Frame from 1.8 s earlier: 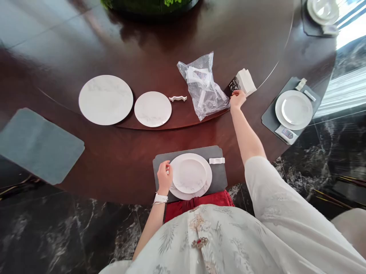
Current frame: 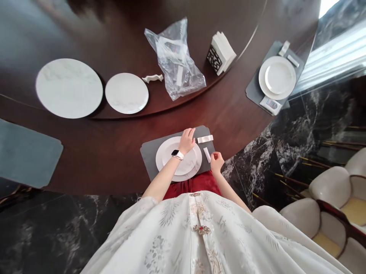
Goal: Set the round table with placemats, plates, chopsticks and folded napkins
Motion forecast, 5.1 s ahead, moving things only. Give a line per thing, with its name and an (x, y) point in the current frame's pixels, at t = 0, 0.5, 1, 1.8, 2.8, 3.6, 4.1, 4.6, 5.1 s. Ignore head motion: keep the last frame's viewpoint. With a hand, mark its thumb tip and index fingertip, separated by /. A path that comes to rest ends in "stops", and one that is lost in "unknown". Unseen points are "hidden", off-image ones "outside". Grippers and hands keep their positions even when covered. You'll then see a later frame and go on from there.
clear plastic bag: (176, 61) (180, 59) (177, 53) (181, 70) stops
white printed wet wipe packet: hidden hidden hidden (152, 168) (157, 180) stops
large white plate: (69, 88) (69, 88) (69, 88) (69, 88) (69, 88) (59, 94) (34, 89) outside (15, 162)
small white plate: (127, 94) (127, 94) (127, 94) (127, 94) (127, 94) (127, 94) (127, 94) (83, 99) (12, 158)
left hand: (193, 138)/(196, 128) (169, 98)/(164, 86) (157, 35)/(167, 42) (155, 176)/(156, 180) (89, 229)/(93, 229) (15, 86)/(14, 78) (6, 61)/(5, 61) outside (2, 183)/(17, 176)
right hand: (213, 152)/(213, 153) (174, 57)/(172, 52) (185, 59)/(188, 64) (177, 165)/(175, 165) (118, 157)/(116, 142) (92, 133)/(91, 115) (66, 116)/(73, 115) (62, 112)/(65, 116) (7, 174)/(22, 171)

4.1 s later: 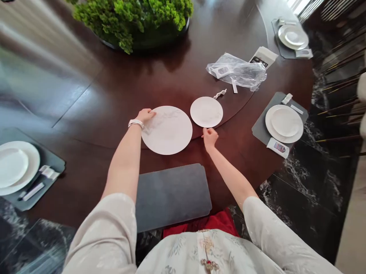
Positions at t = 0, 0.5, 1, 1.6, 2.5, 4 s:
large white plate: (166, 130) (156, 186) (176, 198) (176, 198) (168, 199) (168, 199)
small white plate: (206, 112) (190, 124) (174, 199) (174, 202) (168, 199) (168, 199)
white ceramic chopstick rest: (220, 94) (220, 94) (220, 94) (220, 94) (191, 137) (202, 177)
slim white toothpick packet: (234, 87) (234, 87) (234, 87) (234, 87) (234, 87) (200, 116)
left hand: (155, 115)/(153, 116) (149, 213)/(149, 203) (183, 221)/(180, 213) (162, 213)/(153, 211) (156, 212)/(150, 216) (196, 181)/(196, 172)
right hand: (206, 129)/(204, 130) (200, 130)/(203, 131) (189, 205)/(191, 199) (192, 194)/(197, 187) (187, 149)/(184, 149) (196, 125)/(200, 128)

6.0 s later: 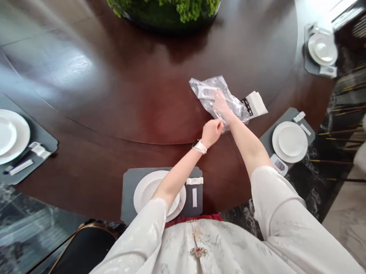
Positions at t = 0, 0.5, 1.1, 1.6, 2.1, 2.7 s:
clear plastic bag: (219, 100) (216, 141) (111, 209) (124, 226) (140, 205) (125, 228)
white printed wet wipe packet: (208, 93) (185, 127) (118, 195) (120, 222) (132, 208) (118, 227)
left hand: (223, 123)/(222, 130) (177, 132)/(173, 125) (62, 253)/(62, 271) (96, 263)/(98, 270) unknown
right hand: (216, 103)/(215, 95) (187, 137)/(185, 134) (172, 206)/(169, 202) (130, 199)/(128, 196) (133, 214)/(134, 209) (120, 235)/(124, 237)

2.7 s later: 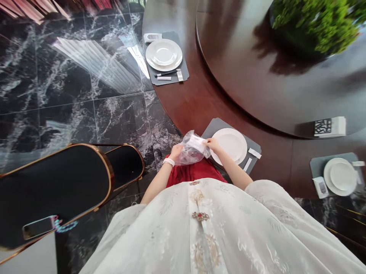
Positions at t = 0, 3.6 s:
clear plastic bag: (192, 148) (16, 208)
left hand: (186, 146)/(185, 148) (17, 210)/outside
right hand: (204, 144)/(207, 146) (137, 122)/(136, 118)

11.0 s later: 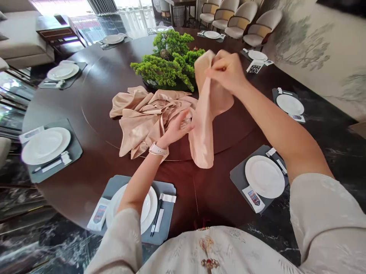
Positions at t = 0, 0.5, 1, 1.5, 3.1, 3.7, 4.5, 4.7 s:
beige satin napkin: (207, 107) (194, 119) (210, 112) (217, 80) (188, 139) (215, 132) (205, 120) (204, 127)
left hand: (199, 122)/(191, 101) (193, 96)/(191, 92) (233, 56)/(218, 52) unknown
right hand: (202, 70)/(213, 78) (221, 102)/(229, 95) (219, 87)/(226, 82) (300, 63)/(292, 62) (232, 144)/(233, 146) (297, 119)/(298, 123) (233, 147)/(231, 149) (227, 154)/(224, 157)

